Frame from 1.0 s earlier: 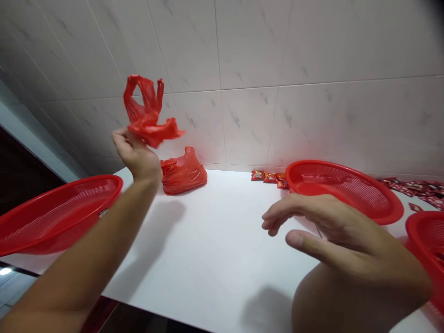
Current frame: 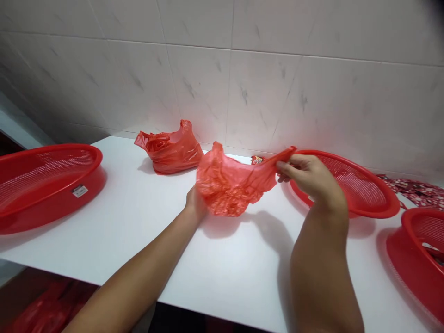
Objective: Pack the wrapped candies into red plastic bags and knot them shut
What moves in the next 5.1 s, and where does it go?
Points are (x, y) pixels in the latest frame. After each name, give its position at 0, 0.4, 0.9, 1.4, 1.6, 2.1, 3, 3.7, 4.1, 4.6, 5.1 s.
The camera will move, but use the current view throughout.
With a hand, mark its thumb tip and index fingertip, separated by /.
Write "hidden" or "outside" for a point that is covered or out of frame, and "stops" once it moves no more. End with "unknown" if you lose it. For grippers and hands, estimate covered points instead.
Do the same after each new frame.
red plastic bag: (230, 184) (238, 192) (255, 199) (236, 192) (231, 188) (235, 197) (240, 198) (244, 206) (247, 216) (257, 214) (253, 215)
red plastic colander: (423, 254) (423, 254) (423, 254) (423, 254) (423, 254) (423, 254) (423, 254) (423, 254) (423, 254) (423, 254) outside
bunch of red and gold wrapped candies: (434, 253) (434, 253) (434, 253) (434, 253) (434, 253) (434, 253) (434, 253) (434, 253) (434, 253) (434, 253) outside
left hand: (206, 180)/(205, 183) (230, 194)/(221, 179) (234, 207)/(237, 211) (224, 201)/(218, 210) (235, 208)/(230, 206) (229, 214)/(222, 218) (238, 224)/(232, 211) (238, 209)/(227, 222) (240, 219)/(236, 205) (239, 214)/(238, 206) (236, 207)/(237, 201)
right hand: (277, 165)/(274, 173) (265, 178)/(252, 177) (267, 173)/(260, 170) (276, 178)/(264, 165) (234, 214)/(222, 223) (242, 188)/(240, 187) (250, 190)/(247, 172) (252, 216)/(253, 202) (262, 224)/(262, 207) unknown

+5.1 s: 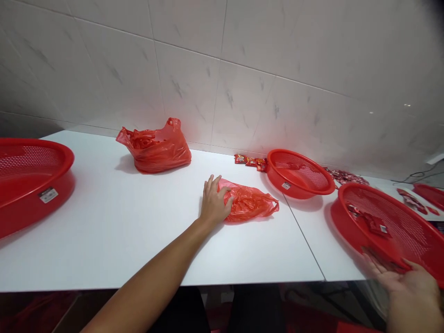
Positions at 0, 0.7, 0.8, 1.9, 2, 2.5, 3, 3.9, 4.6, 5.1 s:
red plastic bag: (246, 203) (237, 203) (234, 202) (228, 199) (228, 200) (233, 196) (233, 194) (228, 193) (232, 193) (232, 193)
red plastic colander: (390, 230) (294, 149) (265, 151) (226, 149) (225, 150) (230, 145) (365, 177) (345, 218) stops
bunch of red and gold wrapped candies: (369, 221) (282, 164) (256, 169) (237, 173) (227, 186) (214, 218) stops
left hand: (231, 197)/(231, 193) (214, 202)/(213, 188) (211, 201)/(210, 187) (202, 193)/(206, 180) (203, 193)/(207, 180) (208, 192)/(207, 179) (208, 192)/(206, 182) (206, 207)/(207, 196) (205, 211)/(206, 205) (212, 206)/(213, 203)
right hand: (399, 258)/(391, 246) (314, 185)/(304, 181) (287, 180)/(281, 179) (249, 192)/(247, 189) (249, 192)/(247, 189) (260, 186)/(256, 183) (350, 201)/(345, 196) (234, 213)/(236, 206) (224, 224)/(224, 214) (215, 230)/(217, 224)

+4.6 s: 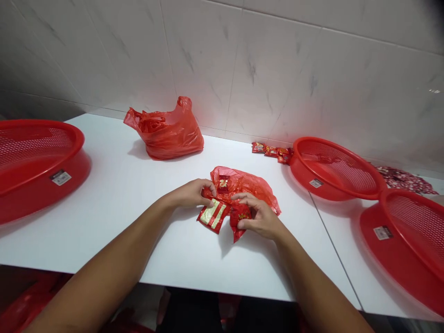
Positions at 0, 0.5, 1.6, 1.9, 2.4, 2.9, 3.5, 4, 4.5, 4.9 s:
red plastic bag: (246, 188) (246, 188) (241, 191) (245, 192) (243, 184) (229, 184) (230, 180) (285, 170) (274, 162) (280, 177)
bunch of red and gold wrapped candies: (223, 214) (225, 216) (241, 189) (243, 188) (242, 185) (229, 181) (229, 177) hidden hidden hidden
left hand: (214, 206)/(215, 198) (221, 200)/(223, 197) (219, 193)/(227, 175) (220, 189)/(223, 167) (206, 173)/(207, 153) (199, 170)/(189, 146) (187, 156)/(181, 148) (231, 94)/(224, 73) (266, 115)/(262, 99) (276, 133)/(277, 122)
right hand: (234, 226)/(235, 213) (224, 228)/(227, 221) (256, 194)/(259, 184) (279, 200)/(285, 190) (291, 184)/(286, 182) (254, 177)/(259, 183) (268, 170)/(266, 179) (324, 117)/(311, 128) (299, 121)/(298, 110) (256, 142)/(259, 162)

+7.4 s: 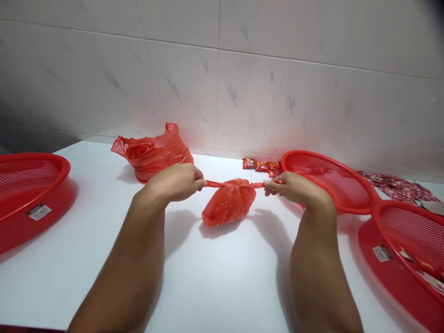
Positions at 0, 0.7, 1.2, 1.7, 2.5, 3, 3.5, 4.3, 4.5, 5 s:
red plastic bag: (229, 203) (235, 232) (124, 321) hidden hidden hidden hidden hidden hidden hidden
red plastic bag: hidden hidden hidden hidden hidden (142, 154) (150, 134) (249, 178) (249, 189) (231, 199)
red bag stuffed with spare bags: (154, 156) (154, 156) (154, 156) (154, 156) (167, 160) (165, 169) (171, 169) stops
left hand: (206, 183)/(197, 192) (272, 234)/(254, 160) (104, 317)/(111, 308) (42, 269)/(52, 245) (176, 174)/(179, 176) (167, 147)/(163, 152) (135, 119)/(139, 127) (234, 186)/(203, 154) (225, 202)/(213, 176) (210, 206)/(205, 191)
right hand: (261, 183)/(266, 196) (238, 183)/(250, 207) (228, 318)/(208, 271) (263, 252)/(244, 230) (284, 244)/(262, 216) (277, 239)/(257, 211) (275, 233)/(257, 207) (269, 177)/(260, 143) (269, 182)/(260, 157) (243, 224)/(235, 229)

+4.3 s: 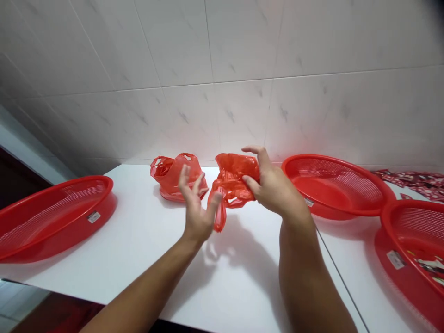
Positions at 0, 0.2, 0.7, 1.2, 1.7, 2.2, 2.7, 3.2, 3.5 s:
red plastic bag: (233, 182) (242, 193) (231, 203) (219, 196) (227, 201) (237, 202) (237, 215) (240, 230) (246, 251)
left hand: (221, 190)/(197, 166) (224, 206)/(213, 183) (213, 210)/(208, 197) (206, 204)/(207, 196) (200, 193)/(200, 202) (207, 203)/(210, 201) (233, 228)/(226, 221) (234, 250)/(231, 242) (228, 268)/(231, 257)
right hand: (248, 180)/(240, 153) (255, 186)/(249, 164) (228, 220)/(223, 225) (244, 189)/(248, 177) (254, 187)/(255, 189) (256, 186)/(251, 182) (273, 187)/(268, 180) (248, 242)/(246, 238) (267, 277)/(256, 227)

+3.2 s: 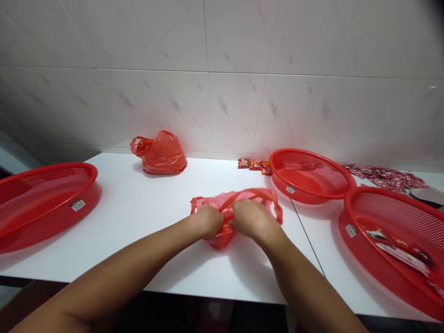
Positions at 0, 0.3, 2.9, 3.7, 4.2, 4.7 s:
red plastic bag: (230, 215) (235, 234) (217, 223) (219, 218) (220, 215) (221, 214)
red plastic colander: (397, 242) (397, 242) (224, 143) (217, 165) (290, 192) (416, 240)
bunch of red and pink wrapped candies: (399, 250) (399, 250) (220, 175) (222, 213) (222, 217) (222, 217)
left hand: (225, 233)/(222, 226) (219, 249)/(222, 240) (209, 238)/(213, 202) unknown
right hand: (238, 224)/(236, 221) (253, 253)/(244, 214) (231, 189)/(227, 187) (245, 202)/(245, 202) unknown

